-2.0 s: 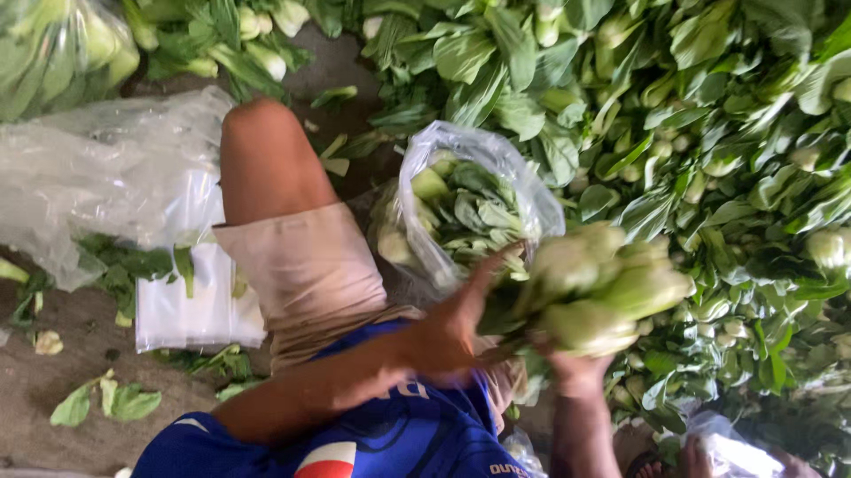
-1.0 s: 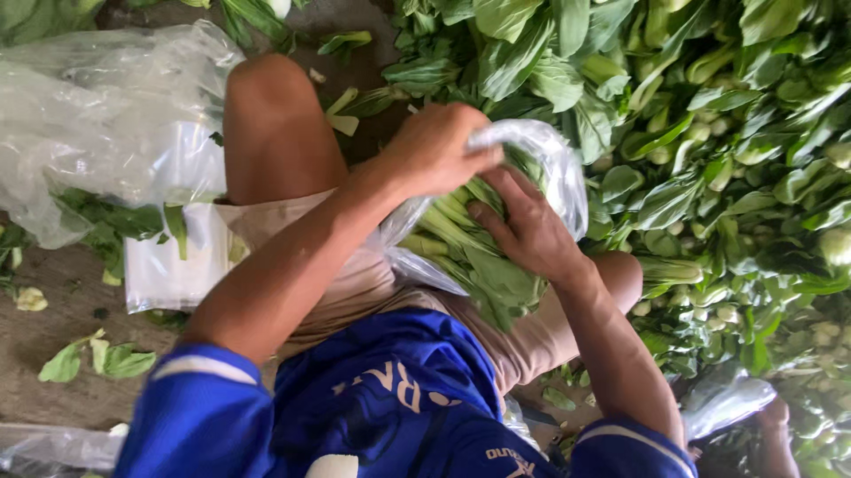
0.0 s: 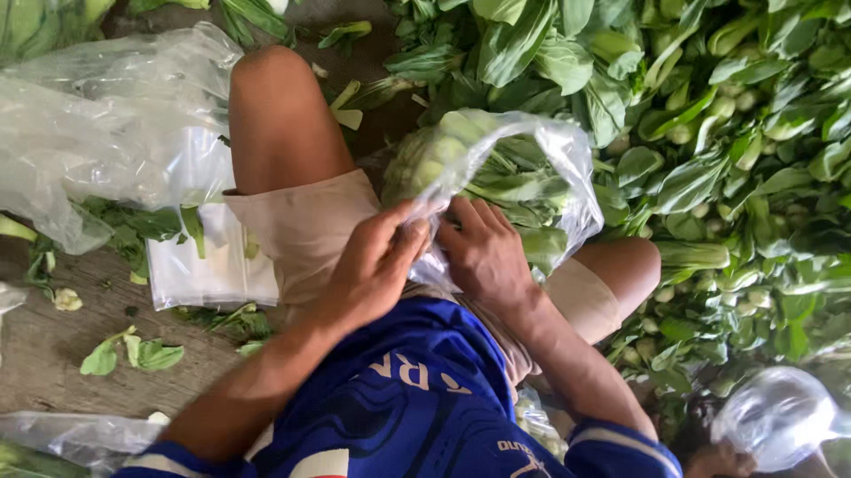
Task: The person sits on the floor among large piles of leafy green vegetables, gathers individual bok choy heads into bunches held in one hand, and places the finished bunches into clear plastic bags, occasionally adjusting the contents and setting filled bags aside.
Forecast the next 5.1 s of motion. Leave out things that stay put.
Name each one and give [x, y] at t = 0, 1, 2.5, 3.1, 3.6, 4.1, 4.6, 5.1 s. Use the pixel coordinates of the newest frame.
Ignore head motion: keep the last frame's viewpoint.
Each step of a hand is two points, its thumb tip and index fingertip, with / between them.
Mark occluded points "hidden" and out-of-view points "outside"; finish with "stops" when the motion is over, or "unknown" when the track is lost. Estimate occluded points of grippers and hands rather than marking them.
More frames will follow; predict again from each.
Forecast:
clear plastic bag of bok choy: [492, 193] [482, 221] stops
bunch of bok choy: [512, 199] [500, 257] hidden hidden hidden hidden hidden hidden
pair of bok choy heads: hidden hidden [493, 1] outside hidden hidden hidden hidden
bunch of bok choy: hidden hidden hidden hidden [510, 19] [427, 19] [429, 12] outside
left hand: [428, 230]/[434, 205] [437, 40]/[443, 10] [506, 52]/outside outside [459, 63]/[455, 55] outside [470, 39]/outside outside
right hand: [451, 251]/[443, 226] outside [528, 46]/outside outside [514, 62]/[512, 12] [639, 31]/outside [525, 32]/outside outside

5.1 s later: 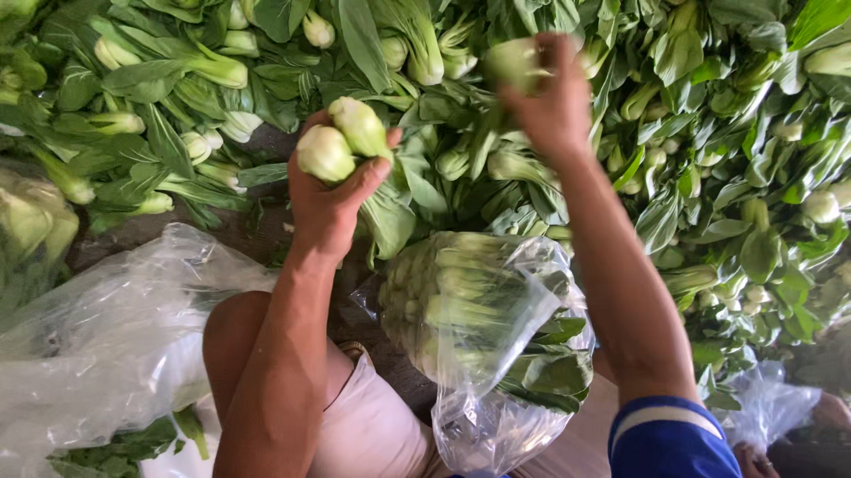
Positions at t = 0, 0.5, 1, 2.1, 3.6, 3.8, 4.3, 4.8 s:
bunch of bok choy: [352, 159] [387, 165] [455, 180] [319, 171] [313, 171] [297, 166] [293, 158] [304, 155]
left hand: [388, 166]/[360, 107] [391, 181]/[364, 106] [459, 209]/[442, 122] [346, 195]/[309, 147] [346, 206]/[303, 149] [324, 198]/[277, 137] [327, 191]/[281, 134] [343, 196]/[307, 148]
right hand: [514, 87]/[536, 55] [560, 152]/[581, 107] [475, 194]/[493, 146] [504, 196]/[507, 148] [452, 154]/[439, 86] [489, 134]/[482, 96] [465, 159]/[484, 119] [413, 88]/[443, 59]

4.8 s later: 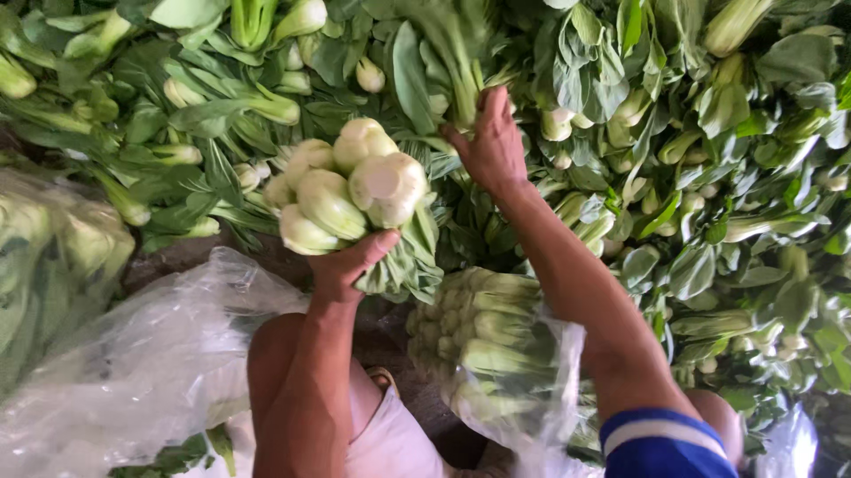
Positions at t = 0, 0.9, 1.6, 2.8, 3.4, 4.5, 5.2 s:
clear plastic bag of bok choy: [503, 365] [503, 365] [503, 365] [569, 405] [589, 416] [609, 409] [478, 362]
bunch of bok choy: [352, 197] [506, 333] outside [608, 438] [567, 434] [583, 431] [536, 403]
left hand: [388, 237]/[356, 189] [456, 323]/[462, 252] outside [574, 453]/[590, 371] [583, 417]/[569, 363] [591, 375]/[584, 363] outside/[503, 477]
right hand: [455, 126]/[486, 99] outside/[662, 241] outside/[672, 474] [661, 393]/[655, 397] [667, 424]/[666, 420] [690, 421]/[690, 420] outside

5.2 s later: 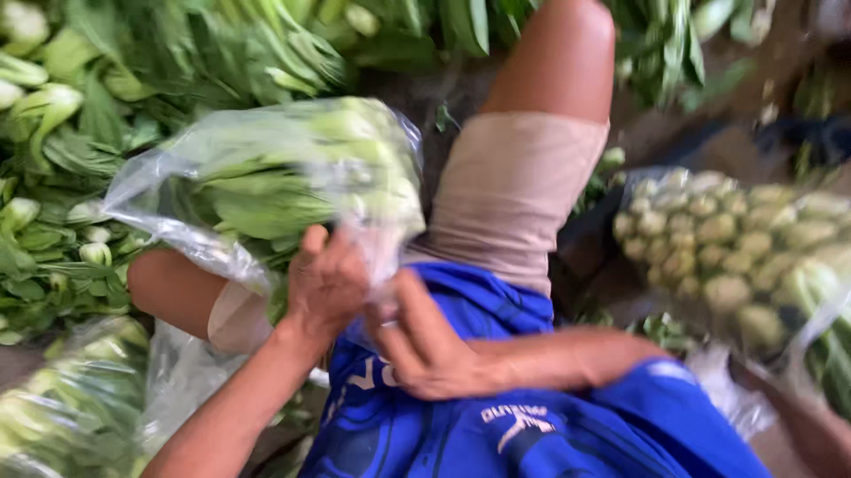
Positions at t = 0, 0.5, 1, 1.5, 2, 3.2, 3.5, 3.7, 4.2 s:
clear plastic bag of bok choy: [279, 186] [306, 193] [324, 194] [330, 188] [305, 190] [249, 212] [290, 217] [258, 235] [291, 191]
bunch of bok choy: [306, 186] [319, 178] [331, 172] [337, 166] [332, 152] [257, 200] hidden hidden hidden
left hand: [374, 256]/[373, 250] [383, 233]/[382, 208] [353, 256]/[342, 216] [374, 229]/[361, 191] [351, 165]/[330, 127] [137, 273]/[148, 243] [140, 325]/[167, 294] [201, 335]/[215, 306] [236, 282]/[225, 240]
right hand: [380, 303]/[378, 289] [348, 344]/[354, 325] [352, 341]/[356, 325] [351, 343]/[359, 330] [369, 334]/[375, 326] [328, 201]/[294, 164] [333, 243]/[274, 189] [325, 262]/[278, 215] outside

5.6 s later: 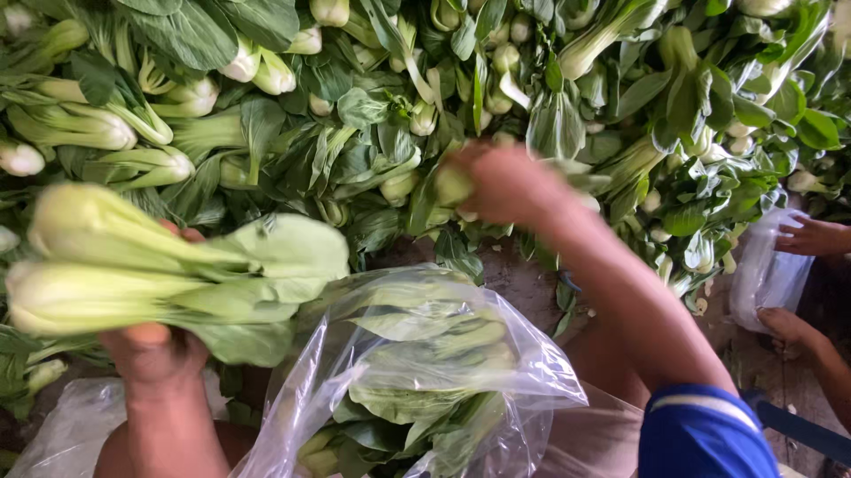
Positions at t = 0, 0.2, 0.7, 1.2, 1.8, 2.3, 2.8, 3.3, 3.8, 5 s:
bunch of bok choy: [166, 272] [173, 270] [223, 245] [157, 270] [120, 269] [126, 281] [107, 326] [6, 369] [85, 329] [86, 302]
left hand: [141, 311]/[137, 225] [219, 286]/[165, 204] [338, 258]/[278, 193] [200, 272]/[170, 245] [159, 270]/[126, 239] [197, 290]/[103, 227] [241, 313]/[190, 254] [33, 389]/outside [113, 356]/[92, 295] [202, 287]/[164, 217]
right hand: [475, 205]/[482, 172] [454, 197]/[441, 179] [248, 272]/[208, 133] [254, 68]/outside outside outside outside/[12, 216] [166, 152]/[146, 105] [79, 39]/outside [89, 397]/outside

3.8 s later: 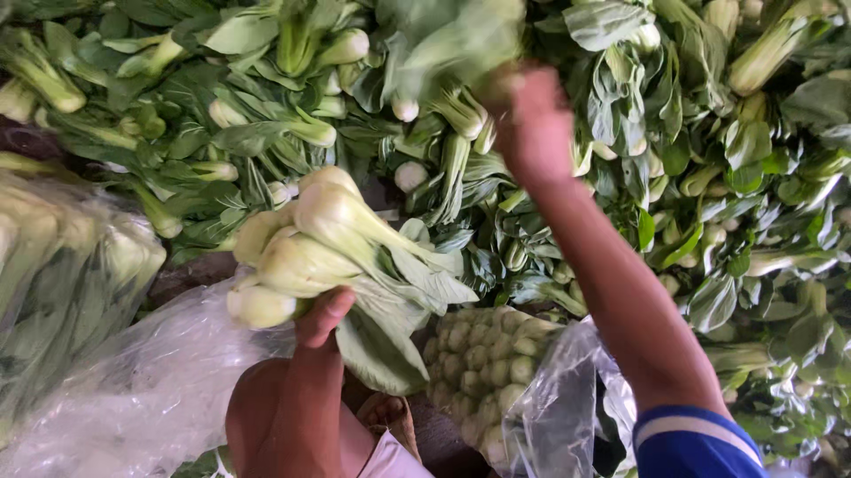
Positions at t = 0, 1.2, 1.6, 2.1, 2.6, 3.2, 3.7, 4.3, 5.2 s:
clear plastic bag of bok choy: [525, 392] [525, 392] [525, 392] [525, 392] [525, 392] [547, 398] [571, 400] [591, 416] [544, 425]
bunch of bok choy: [330, 263] [510, 301] [542, 458] outside outside [747, 441] outside outside outside
left hand: [345, 298]/[341, 239] [493, 300]/[473, 231] [573, 425]/[559, 301] outside/[698, 406] outside [604, 379]/[578, 345] [625, 376]/[582, 417] [645, 408]/[637, 418] outside/[644, 451]
right hand: [503, 102]/[532, 66] [575, 369]/[665, 243] outside outside outside outside/[840, 423] [589, 433]/[597, 363] [521, 434]/[554, 364] outside/[649, 477]

